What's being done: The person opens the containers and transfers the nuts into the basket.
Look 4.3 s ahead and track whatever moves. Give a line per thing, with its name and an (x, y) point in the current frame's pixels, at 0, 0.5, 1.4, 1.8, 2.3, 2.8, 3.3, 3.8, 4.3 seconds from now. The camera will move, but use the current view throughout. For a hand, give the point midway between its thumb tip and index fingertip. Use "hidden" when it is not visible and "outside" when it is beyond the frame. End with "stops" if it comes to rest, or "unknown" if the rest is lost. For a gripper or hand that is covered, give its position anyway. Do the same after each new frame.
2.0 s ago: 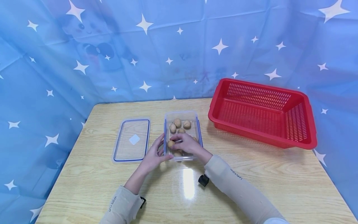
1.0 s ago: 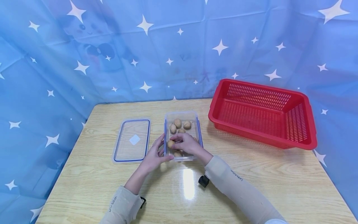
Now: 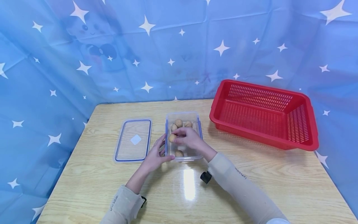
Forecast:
brown walnut: (173, 138) (175, 132) (183, 116) (195, 103) (218, 79) (238, 72) (242, 79) (235, 94) (228, 112)
right hand: (177, 137) (180, 131) (188, 115) (199, 101) (223, 77) (243, 71) (247, 79) (241, 93) (234, 110)

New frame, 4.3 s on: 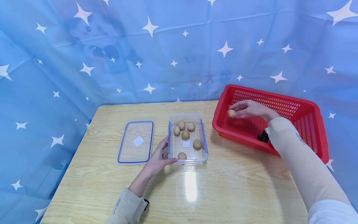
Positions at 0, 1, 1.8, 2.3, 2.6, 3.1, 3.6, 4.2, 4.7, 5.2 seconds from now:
brown walnut: (232, 113) (236, 118) stops
right hand: (237, 112) (241, 118) (245, 110) (244, 106) (243, 104) (239, 102) (233, 102) (226, 105) (222, 109) (214, 118)

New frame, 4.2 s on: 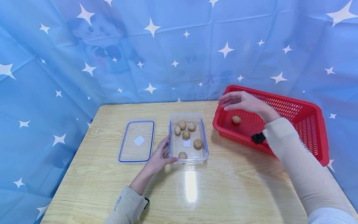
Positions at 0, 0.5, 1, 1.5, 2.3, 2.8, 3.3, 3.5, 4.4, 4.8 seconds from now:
right hand: (227, 105) (222, 109) (214, 118) (205, 125) (189, 140) (184, 152) (182, 156) stops

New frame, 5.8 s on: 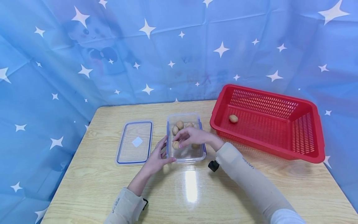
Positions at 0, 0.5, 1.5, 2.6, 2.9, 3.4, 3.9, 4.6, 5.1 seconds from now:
brown walnut: (176, 145) (179, 134) (194, 108) (225, 89) (230, 91) (234, 95) (238, 99) (239, 104) (239, 106)
right hand: (181, 145) (183, 135) (199, 107) (230, 88) (236, 90) (240, 94) (244, 97) (245, 103) (245, 105)

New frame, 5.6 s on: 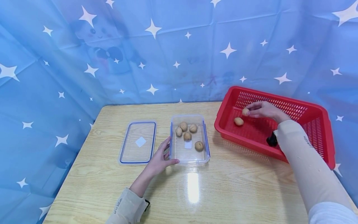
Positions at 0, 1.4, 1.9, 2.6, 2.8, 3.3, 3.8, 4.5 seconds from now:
brown walnut: (246, 112) (244, 119) stops
right hand: (251, 111) (251, 117) (252, 111) (249, 103) (248, 101) (245, 99) (239, 98) (226, 102)

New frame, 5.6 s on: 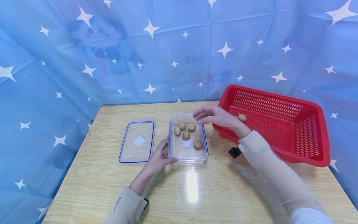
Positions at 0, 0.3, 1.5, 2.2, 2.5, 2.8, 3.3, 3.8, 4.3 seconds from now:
brown walnut: (186, 135) (186, 135) (186, 135) (177, 145) stops
right hand: (201, 119) (197, 124) (183, 135) (180, 144) (180, 145) (180, 146) (180, 147) (180, 146) (180, 144)

